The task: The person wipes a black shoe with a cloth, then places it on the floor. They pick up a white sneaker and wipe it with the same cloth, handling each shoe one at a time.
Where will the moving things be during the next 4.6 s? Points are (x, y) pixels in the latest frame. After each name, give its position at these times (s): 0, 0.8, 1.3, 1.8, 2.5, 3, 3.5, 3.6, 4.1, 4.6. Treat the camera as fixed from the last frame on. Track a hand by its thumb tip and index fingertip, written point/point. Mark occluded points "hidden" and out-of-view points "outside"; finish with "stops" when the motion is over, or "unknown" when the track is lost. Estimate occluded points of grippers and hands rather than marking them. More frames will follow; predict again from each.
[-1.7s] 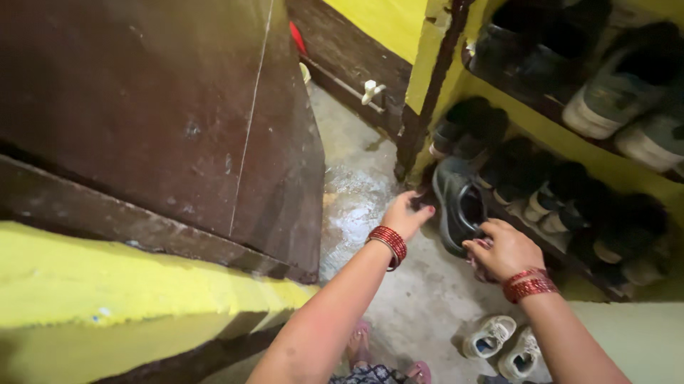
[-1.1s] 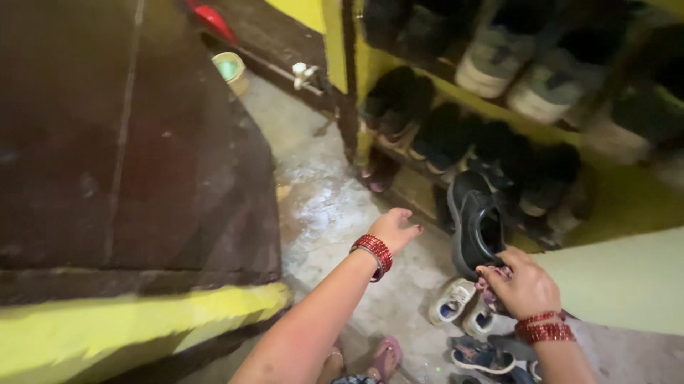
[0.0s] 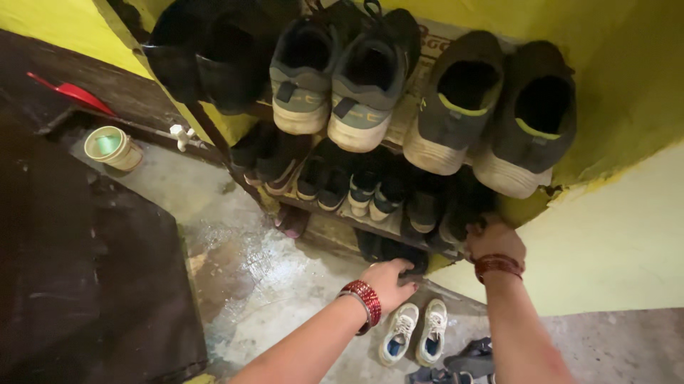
black shoe: (466, 208) (495, 225) stops
pink patterned cloth: (419, 313) (349, 323) outside outside outside outside outside (348, 383) (352, 366) hidden
white sneaker with tan sole: (399, 334) (399, 334) (399, 334) (399, 334) (399, 334) (399, 334) (399, 334) (399, 334) (381, 333) (334, 329)
left hand: (415, 286)/(409, 265) (349, 299)/(359, 298) (224, 324)/(255, 318) (185, 343)/(221, 330) (190, 364)/(221, 357) (242, 380)/(255, 373) (290, 355)/(295, 353) (296, 353)/(301, 351) (303, 357)/(306, 355) (309, 362)/(312, 360)
right hand: (468, 224)/(484, 216) (351, 329)/(358, 309) outside outside outside outside outside/(351, 373) (345, 382)/(356, 369) (352, 362)/(359, 353) (325, 366)/(327, 360)

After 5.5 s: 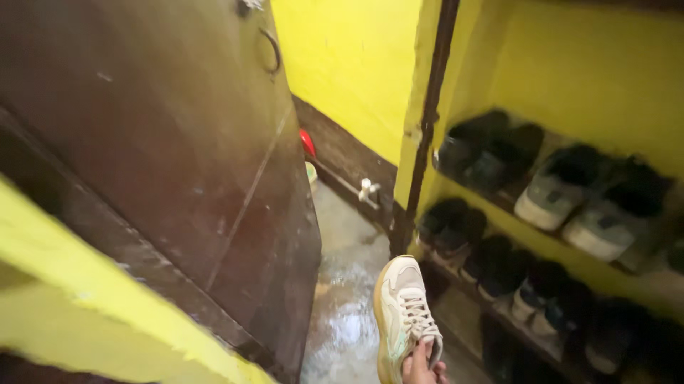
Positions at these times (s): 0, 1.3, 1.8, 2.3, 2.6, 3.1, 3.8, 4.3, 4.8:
pink patterned cloth: hidden outside outside outside (468, 371) outside (438, 373) (513, 380) outside
white sneaker with tan sole: (406, 318) (432, 288) (444, 282) (455, 287) (442, 283) (420, 281) (426, 285) (402, 270) (383, 255)
left hand: (424, 342)/(429, 339) (361, 305)/(385, 288) (381, 310)/(407, 295) (397, 320)/(419, 300) (387, 312)/(407, 292) (372, 301)/(392, 282) (380, 303)/(401, 291) (355, 292)/(375, 272) (341, 284)/(356, 264)
right hand: (405, 343)/(406, 333) outside/(487, 338) (431, 362)/(440, 343) (441, 355)/(447, 347) (472, 350)/(483, 344) (519, 375)/(521, 354) (434, 347)/(432, 335) (512, 342)/(520, 341) (408, 360)/(409, 339)

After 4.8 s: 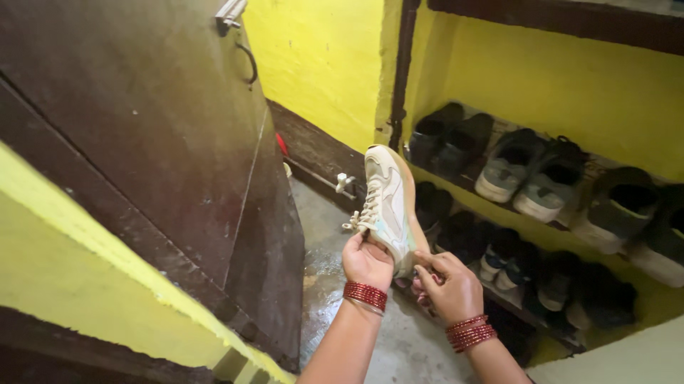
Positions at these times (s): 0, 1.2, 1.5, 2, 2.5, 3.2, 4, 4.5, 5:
pink patterned cloth: (425, 290) (505, 306) (488, 302) (477, 309) (481, 322) (444, 264) (458, 245) (433, 253) (468, 271)
white sneaker with tan sole: (390, 210) (398, 212) (418, 233) (435, 261) (442, 271) (423, 290) (393, 267) (387, 266) (389, 263)
left hand: (362, 229)/(373, 214) (372, 240)/(378, 225) (392, 256)/(399, 238) (424, 301)/(425, 300) (425, 273)/(425, 270) (411, 283)/(412, 272) (389, 270)/(389, 265) (391, 270)/(392, 264) (398, 273)/(388, 262)
right hand: (420, 271)/(419, 258) (506, 275)/(505, 276) (490, 268)/(485, 257) (485, 273)/(480, 266) (490, 293)/(493, 278) (389, 281)/(391, 261) (463, 264)/(461, 247) (436, 273)/(426, 253) (469, 261)/(469, 259)

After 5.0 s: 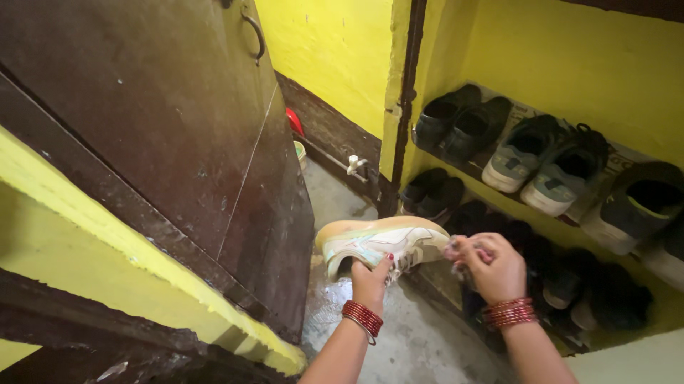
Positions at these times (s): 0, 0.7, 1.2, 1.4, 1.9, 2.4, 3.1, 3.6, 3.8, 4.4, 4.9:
pink patterned cloth: (462, 256) (424, 263) (427, 255) (426, 255) (463, 264) (414, 218) (453, 239) (382, 234) (421, 236) (452, 269) (468, 250)
white sneaker with tan sole: (383, 244) (383, 238) (385, 236) (383, 234) (369, 233) (373, 231) (376, 238) (388, 237) (381, 244) (413, 243) (415, 235)
left hand: (391, 255)/(382, 244) (403, 255)/(392, 242) (408, 257)/(394, 242) (404, 253)/(391, 240) (386, 237)/(362, 230) (396, 239)/(374, 228) (369, 238)/(367, 228) (372, 243)/(376, 234) (370, 245)/(375, 239) (372, 245)/(392, 237) (412, 254)/(412, 238)
right hand: (463, 246)/(463, 244) (413, 252)/(416, 247) (414, 252)/(420, 248) (414, 252)/(419, 246) (459, 243)/(468, 243) (406, 206)/(412, 199) (454, 248)/(448, 232) (395, 252)/(379, 228) (427, 256)/(414, 234) (442, 252)/(446, 244) (467, 238)/(475, 228)

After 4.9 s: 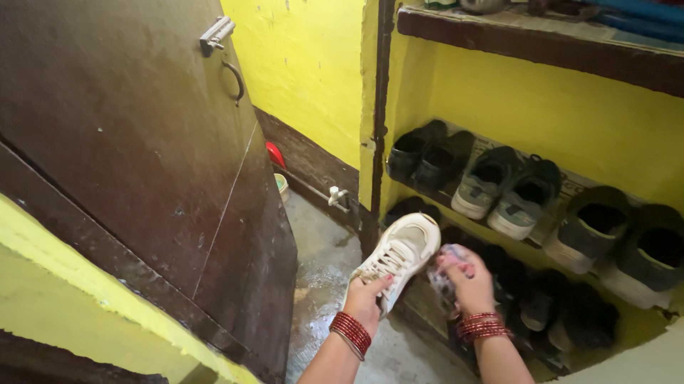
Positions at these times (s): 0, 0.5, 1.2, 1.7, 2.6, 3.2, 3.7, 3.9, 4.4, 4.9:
pink patterned cloth: (447, 272) (430, 235) (456, 256) (422, 289) (432, 279) (439, 285) (428, 294) (426, 293) (426, 293) (420, 289)
white sneaker with tan sole: (395, 259) (408, 260) (392, 242) (371, 226) (406, 226) (395, 244) (388, 244) (386, 246) (383, 247) (379, 249)
left hand: (393, 278)/(393, 263) (383, 254)/(397, 245) (358, 246)/(381, 232) (340, 236)/(360, 219) (356, 237)/(397, 222) (391, 267)/(397, 258) (403, 270)/(408, 262) (406, 272)/(410, 264) (406, 274)/(409, 266) (401, 272)/(404, 264)
right hand: (445, 261)/(452, 251) (416, 250)/(430, 229) (452, 270)/(457, 248) (419, 303)/(421, 278) (406, 283)/(432, 256) (425, 283)/(432, 266) (422, 282)/(420, 269) (420, 282)/(418, 271) stops

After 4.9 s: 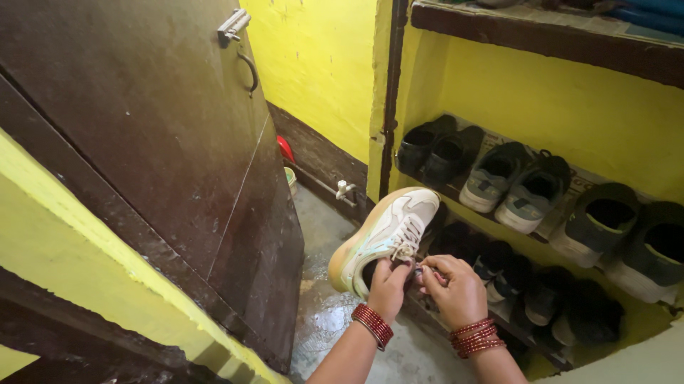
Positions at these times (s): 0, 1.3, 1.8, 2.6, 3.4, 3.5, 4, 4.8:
pink patterned cloth: (426, 278) (443, 267) (436, 287) (422, 278) (426, 276) (426, 276) (423, 276) (453, 299)
white sneaker with tan sole: (386, 239) (411, 245) (413, 250) (391, 238) (391, 237) (391, 237) (390, 237) (399, 259)
left hand: (408, 262)/(410, 254) (417, 287)/(424, 275) (412, 284)/(425, 273) (407, 266)/(407, 276) (416, 273)/(416, 277) (415, 273)/(414, 278) (413, 271)/(409, 274) (407, 293)/(387, 293)
right hand: (426, 270)/(427, 264) (427, 266)/(434, 246) (419, 285)/(433, 263) (426, 263)/(419, 255) (420, 263)/(421, 259) (419, 262)/(422, 259) (427, 260)/(429, 256) (447, 269)/(447, 279)

